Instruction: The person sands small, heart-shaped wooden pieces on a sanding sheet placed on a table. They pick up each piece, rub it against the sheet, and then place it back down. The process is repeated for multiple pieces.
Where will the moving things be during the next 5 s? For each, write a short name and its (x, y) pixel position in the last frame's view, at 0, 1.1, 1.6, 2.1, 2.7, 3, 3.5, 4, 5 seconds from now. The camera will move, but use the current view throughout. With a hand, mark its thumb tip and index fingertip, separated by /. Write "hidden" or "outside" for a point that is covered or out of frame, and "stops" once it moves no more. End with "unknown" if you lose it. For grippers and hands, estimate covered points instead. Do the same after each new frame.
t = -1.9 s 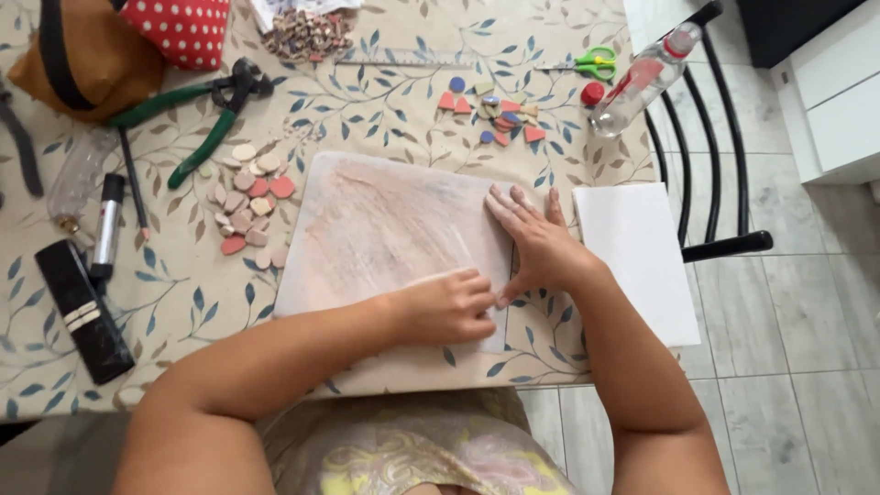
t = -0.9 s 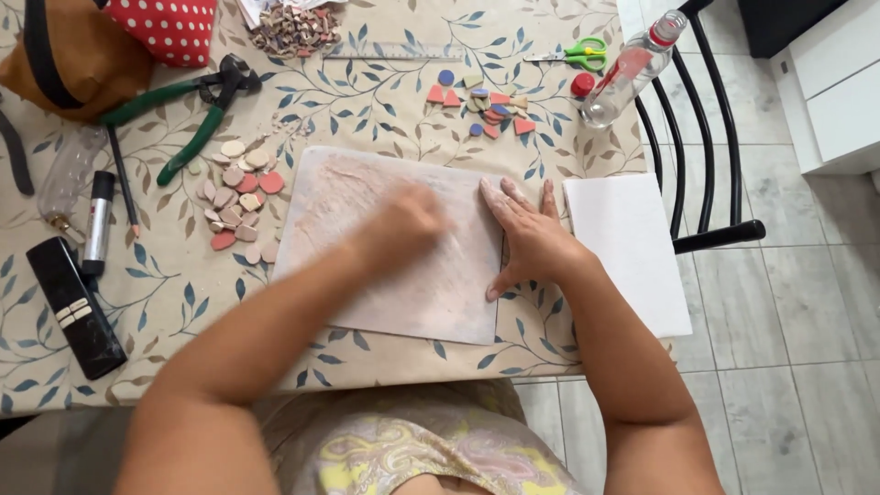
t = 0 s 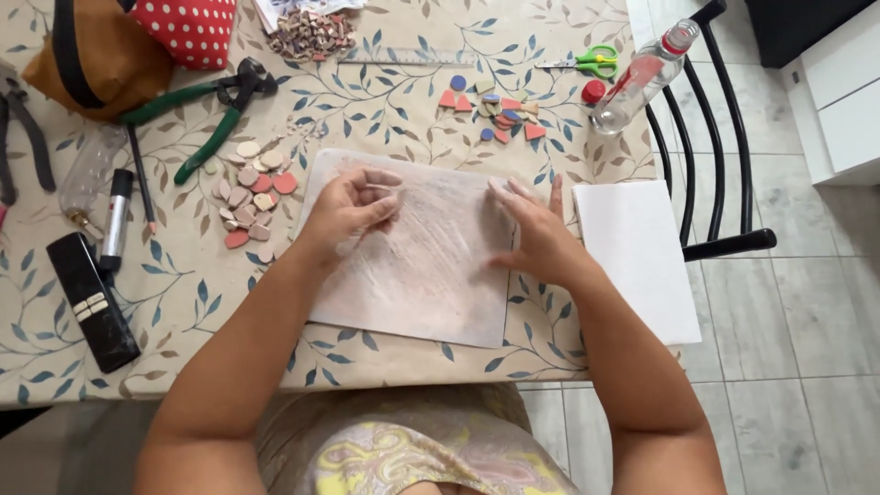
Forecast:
small blue leaf-shaped piece: (395, 191) (456, 240) (456, 260) hidden hidden hidden hidden (377, 243) (438, 257)
left hand: (394, 205)/(395, 182) (459, 249)/(457, 228) (453, 257)/(458, 256) (385, 287)/(374, 297) (337, 271)/(326, 279) (468, 333)/(459, 341) (480, 329)/(471, 340) (369, 252)/(374, 233) (444, 269)/(443, 241)
right hand: (478, 270)/(489, 187) (467, 228)/(467, 242) (482, 300)/(477, 209) (496, 323)/(472, 218) (493, 326)/(471, 218) (495, 327)/(472, 221) (497, 325)/(473, 220) (497, 313)/(465, 210) (449, 262)/(453, 256)

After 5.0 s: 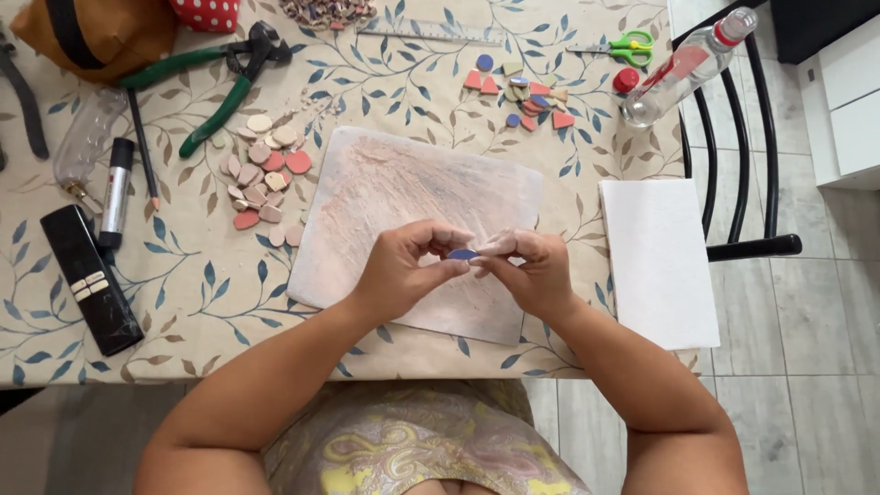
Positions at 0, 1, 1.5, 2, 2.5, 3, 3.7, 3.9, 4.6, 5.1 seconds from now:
small blue leaf-shaped piece: (463, 254) (469, 263) (458, 263) (440, 258) (422, 253) (405, 248) hidden hidden hidden (470, 256)
left hand: (471, 268)/(471, 239) (462, 267)/(452, 256) (466, 267)/(468, 253) (398, 285)/(388, 297) (402, 298)/(392, 306) (402, 254)/(402, 236) (476, 320)/(469, 321) (392, 302)/(383, 306) (357, 287)/(344, 292) (460, 259)/(459, 223)
right hand: (473, 259)/(478, 253) (473, 266)/(482, 270) (484, 321)/(481, 216) (508, 331)/(488, 226) (506, 334)/(490, 225) (501, 336)/(487, 224) (506, 331)/(489, 224) (505, 333)/(488, 225) (500, 333)/(489, 223) (477, 279)/(468, 246)

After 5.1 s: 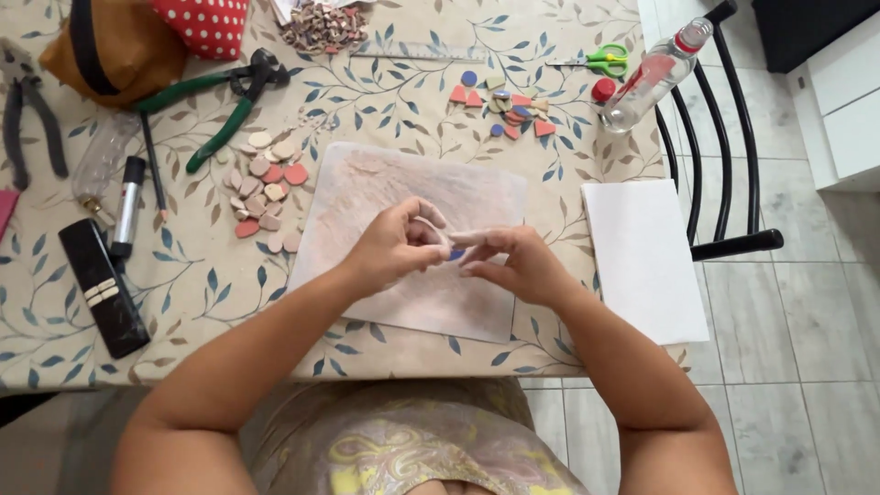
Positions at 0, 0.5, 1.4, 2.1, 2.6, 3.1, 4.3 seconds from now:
small blue leaf-shaped piece: (455, 253) (453, 258) (454, 262) (454, 248) (509, 135) (504, 123) (504, 123)
left hand: (446, 256)/(445, 223) (441, 247)/(448, 224) (449, 269)/(441, 259) (436, 234)/(438, 240) (420, 237)/(402, 257) (197, 219)/(193, 216) (437, 307)/(436, 307)
right hand: (462, 275)/(453, 243) (461, 265)/(457, 252) (467, 267)/(476, 259) (460, 258)/(465, 251) (513, 136)/(514, 135) (530, 111)/(527, 108) (498, 335)/(456, 229)

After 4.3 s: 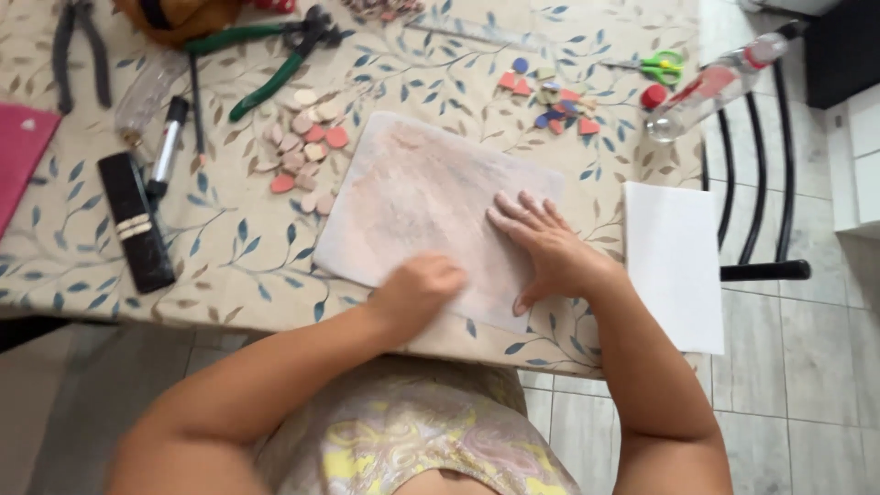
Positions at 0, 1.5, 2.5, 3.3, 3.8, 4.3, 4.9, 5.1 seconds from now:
left hand: (460, 289)/(459, 288) (500, 304)/(490, 314) (379, 242)/(383, 252) (482, 302)/(469, 309) (478, 293)/(466, 309) (470, 293)/(460, 312) (363, 210)/(356, 221) (416, 294)/(409, 298)
right hand: (517, 324)/(490, 215) (511, 316)/(486, 209) (504, 314)/(485, 211) stops

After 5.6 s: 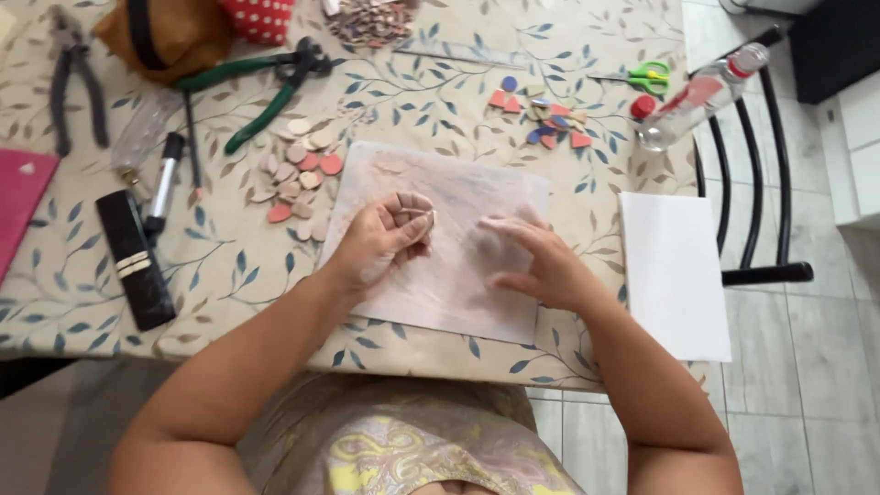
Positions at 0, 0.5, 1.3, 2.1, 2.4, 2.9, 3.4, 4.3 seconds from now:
small pale green piece: (432, 217) (490, 249) hidden hidden hidden hidden (472, 233) (458, 226)
left hand: (426, 220)/(428, 205) (490, 260)/(489, 241) (387, 175)/(390, 147) (385, 178)/(389, 149) (389, 176)/(388, 146) (383, 178)/(386, 147) (432, 201)/(437, 190) (449, 227)/(446, 221)
right hand: (488, 288)/(484, 224) (497, 247)/(490, 270) (435, 207)/(445, 211) (444, 223)/(449, 223) (436, 230)/(447, 229) (438, 214)/(451, 218) (477, 226)/(485, 245) (463, 210)/(463, 250)

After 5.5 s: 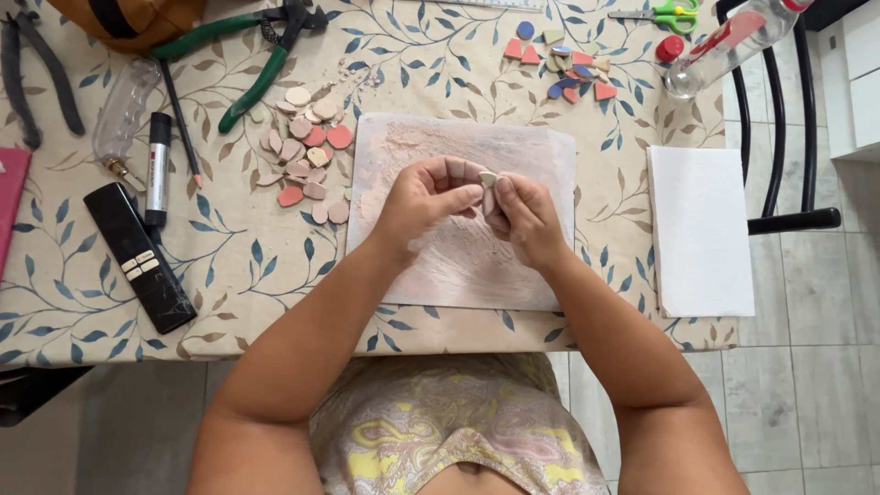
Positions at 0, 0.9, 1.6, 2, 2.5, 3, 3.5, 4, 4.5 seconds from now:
small pale green piece: (487, 180) (475, 180) hidden hidden hidden hidden hidden (470, 195) (475, 207)
left hand: (481, 190)/(481, 174) (480, 190)/(477, 184) (454, 285)/(446, 289) (538, 274)/(530, 281) (455, 254)/(450, 256) (383, 246)/(378, 250) (394, 269)/(384, 278) (465, 203)/(462, 168) (452, 197)/(463, 168)
right hand: (507, 175)/(491, 210) (527, 230)/(524, 197) (528, 313)/(535, 228) (526, 310)/(538, 230) (522, 312)/(534, 228) (526, 314)/(535, 227) (526, 312)/(535, 229) (496, 220)/(492, 173) (483, 215)/(483, 199)

